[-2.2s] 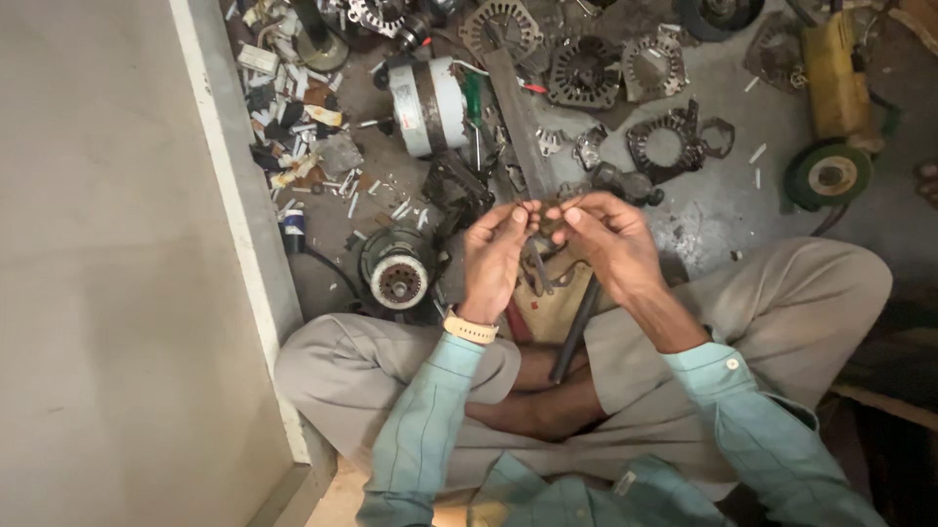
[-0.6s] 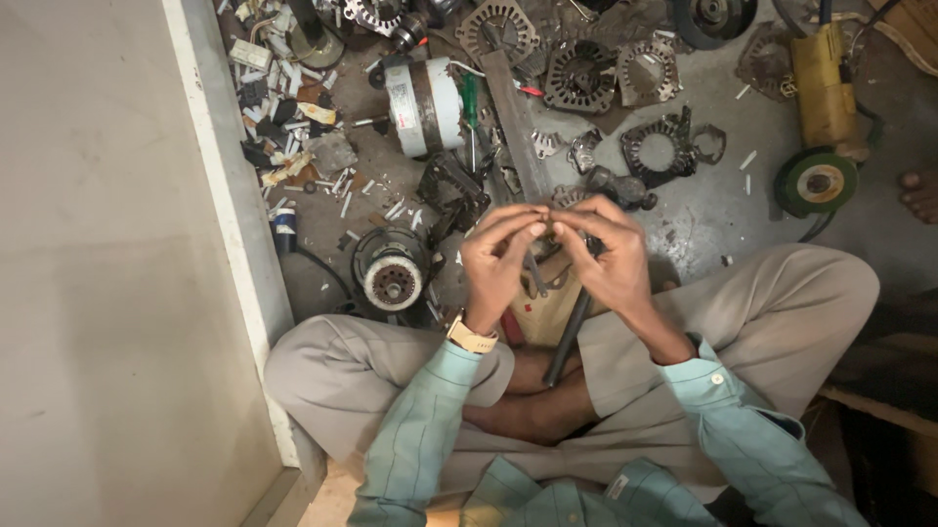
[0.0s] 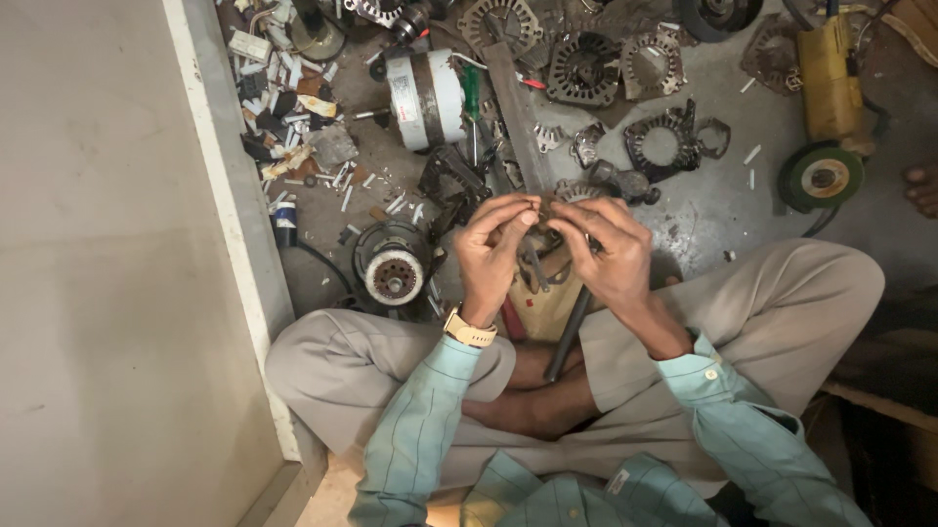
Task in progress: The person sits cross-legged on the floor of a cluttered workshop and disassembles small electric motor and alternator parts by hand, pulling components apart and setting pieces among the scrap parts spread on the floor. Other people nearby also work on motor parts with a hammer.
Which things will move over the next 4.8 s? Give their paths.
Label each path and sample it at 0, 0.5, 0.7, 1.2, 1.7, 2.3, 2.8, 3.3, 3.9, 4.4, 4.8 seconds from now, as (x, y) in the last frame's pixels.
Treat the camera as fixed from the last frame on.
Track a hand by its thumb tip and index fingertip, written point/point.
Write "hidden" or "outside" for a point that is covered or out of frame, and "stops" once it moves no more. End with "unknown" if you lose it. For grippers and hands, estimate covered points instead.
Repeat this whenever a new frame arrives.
small bundle of copper wire: (542, 214) (546, 215) (544, 212) (520, 214) (527, 225) (519, 219) (528, 219) (536, 209) (532, 215) (535, 214) (542, 216)
left hand: (529, 215)/(532, 204) (532, 218)/(534, 205) (526, 215)/(531, 208) (518, 183)/(521, 170) (520, 188)/(525, 177) (506, 183)/(511, 176) (509, 217)/(514, 204) (524, 216)/(531, 206) (520, 217)/(526, 207) (525, 214)/(533, 213) (533, 217)/(540, 217)
right hand: (558, 221)/(560, 203) (562, 214)/(564, 213) (565, 217)/(561, 216) (572, 195)/(577, 194) (536, 230)/(544, 224) (526, 220)/(527, 210) (532, 222)/(525, 217) (549, 216)/(544, 202) (542, 221)/(539, 208) (547, 220)/(546, 210) (548, 216)/(550, 207)

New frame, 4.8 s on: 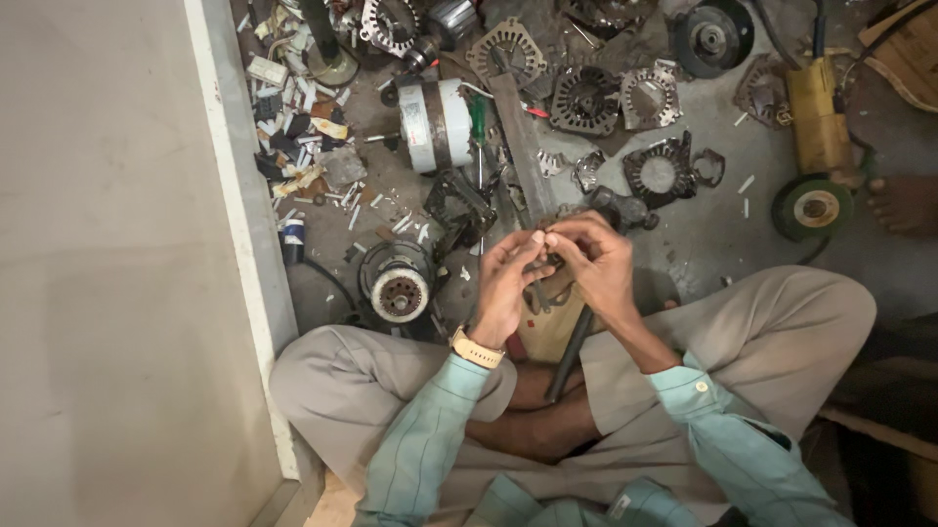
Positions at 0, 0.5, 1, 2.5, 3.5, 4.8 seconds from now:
left hand: (536, 240)/(543, 239) (537, 248)/(546, 248) (534, 237)/(544, 238) (533, 243)/(542, 240) (524, 250)/(525, 248) (518, 249)/(529, 236)

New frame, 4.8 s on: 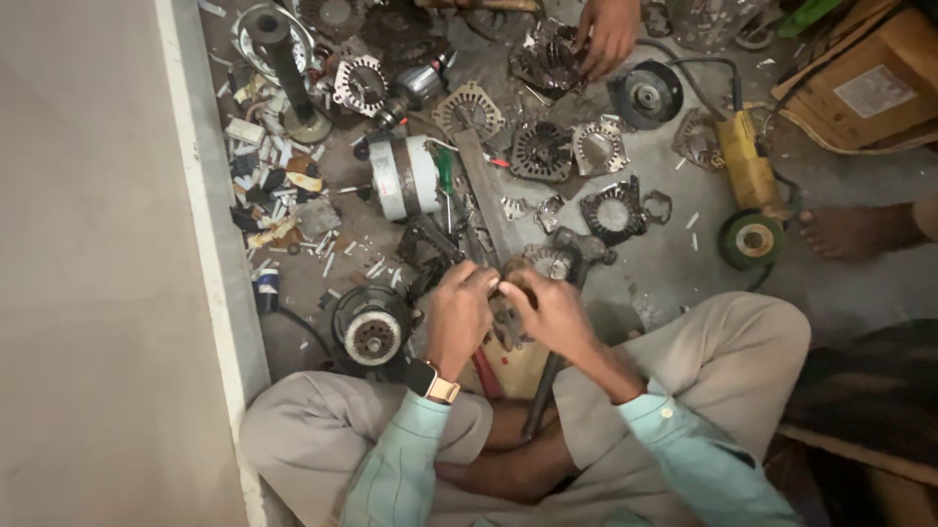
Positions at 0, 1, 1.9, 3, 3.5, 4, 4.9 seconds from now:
small bundle of copper wire: (498, 281) (503, 289) (517, 280) (510, 271) (549, 252) (507, 274) (530, 240)
left hand: (486, 288)/(495, 275) (498, 286)/(501, 281) (496, 289)/(508, 276) (490, 271)/(492, 263) (424, 265)/(433, 220) (465, 279)/(492, 271) (485, 271)/(488, 257)
right hand: (509, 287)/(513, 281) (513, 292)/(517, 287) (523, 274)/(522, 303) (529, 270)/(511, 270) (563, 249)/(550, 254) (514, 278)/(514, 262) (555, 251)/(549, 242)

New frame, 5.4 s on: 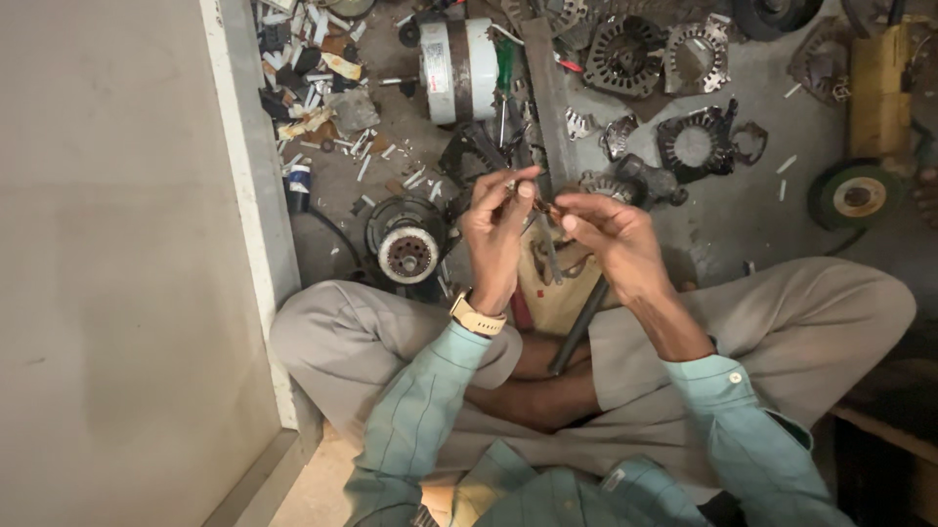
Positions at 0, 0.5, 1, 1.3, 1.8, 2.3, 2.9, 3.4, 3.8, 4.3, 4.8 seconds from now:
small bundle of copper wire: (542, 203) (546, 212) (572, 213) (567, 204) (565, 196) (576, 200) (575, 196) (576, 210) (559, 201) (563, 233) (566, 228)
left hand: (528, 186)/(532, 171) (541, 193)/(543, 179) (564, 211)/(564, 190) (558, 212)/(559, 194) (554, 209)/(555, 193) (565, 222)/(562, 205) (564, 219)/(560, 202) (564, 218)/(563, 203) (548, 205)/(548, 194) (579, 230)/(571, 223) (568, 221)/(559, 214)
right hand: (567, 225)/(562, 203) (569, 231)/(561, 213) (576, 221)/(576, 214) (583, 212)/(584, 204) (579, 208)/(584, 199) (581, 214)/(582, 203) (579, 215)/(580, 202) (587, 214)/(578, 209) (679, 193)/(669, 195) (658, 189)/(652, 194) (717, 177)/(704, 182)

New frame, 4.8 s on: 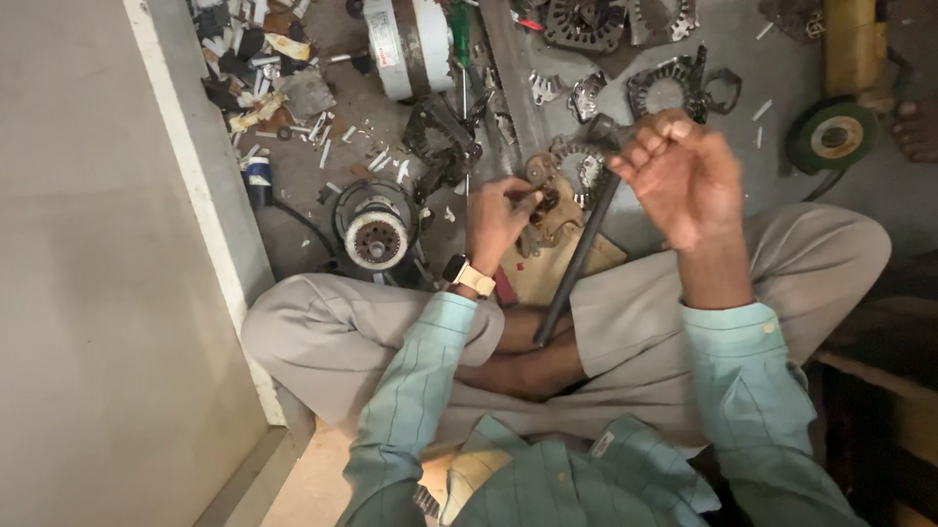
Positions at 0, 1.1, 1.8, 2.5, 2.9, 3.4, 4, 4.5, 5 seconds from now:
small bundle of copper wire: (541, 198) (557, 183) (572, 183) (569, 195) (573, 197) (582, 188) (554, 180) (556, 179) (571, 184)
left hand: (542, 190)/(533, 184) (545, 181)/(548, 171) (561, 196)/(565, 186) (563, 202)/(576, 209) (563, 205)/(573, 215) (562, 209)/(564, 213) (537, 200)/(544, 208) (550, 194)/(556, 185) (562, 196)/(561, 188)
right hand: (684, 130)/(672, 137) (597, 160)/(588, 159) (585, 158)/(585, 155) (580, 181)/(555, 181) (590, 181)/(586, 179) (620, 150)/(617, 154) (605, 159)/(581, 148) (565, 184)/(562, 179) (584, 172)/(585, 167)

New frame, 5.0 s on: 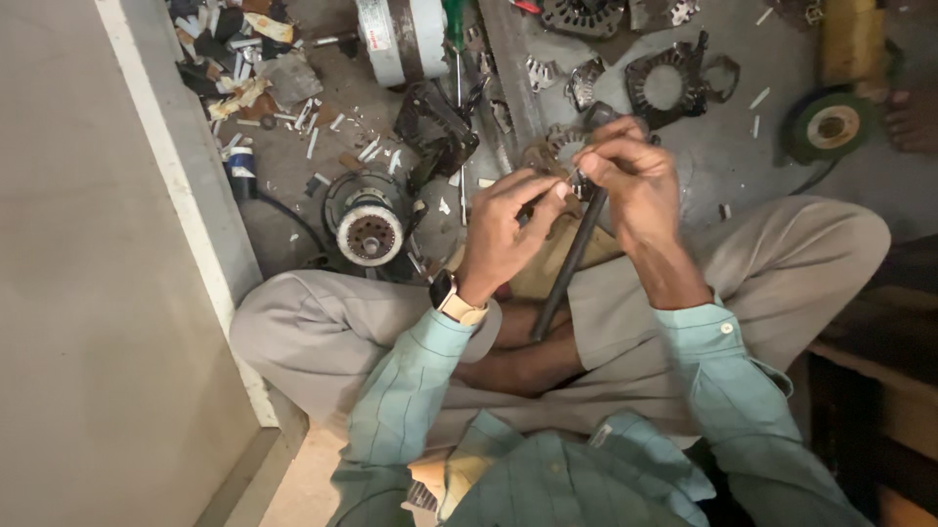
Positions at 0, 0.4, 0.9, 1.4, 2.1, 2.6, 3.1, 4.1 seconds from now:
left hand: (563, 190)/(562, 181) (563, 190)/(562, 184) (546, 184)/(557, 182) (555, 197)/(564, 208) stops
right hand: (584, 164)/(585, 159) (595, 154)/(597, 149) (689, 99)/(679, 94) (597, 152)/(593, 150) (576, 160)/(565, 151) (590, 146)/(587, 149) (613, 129)/(600, 131) (621, 133)/(620, 133)

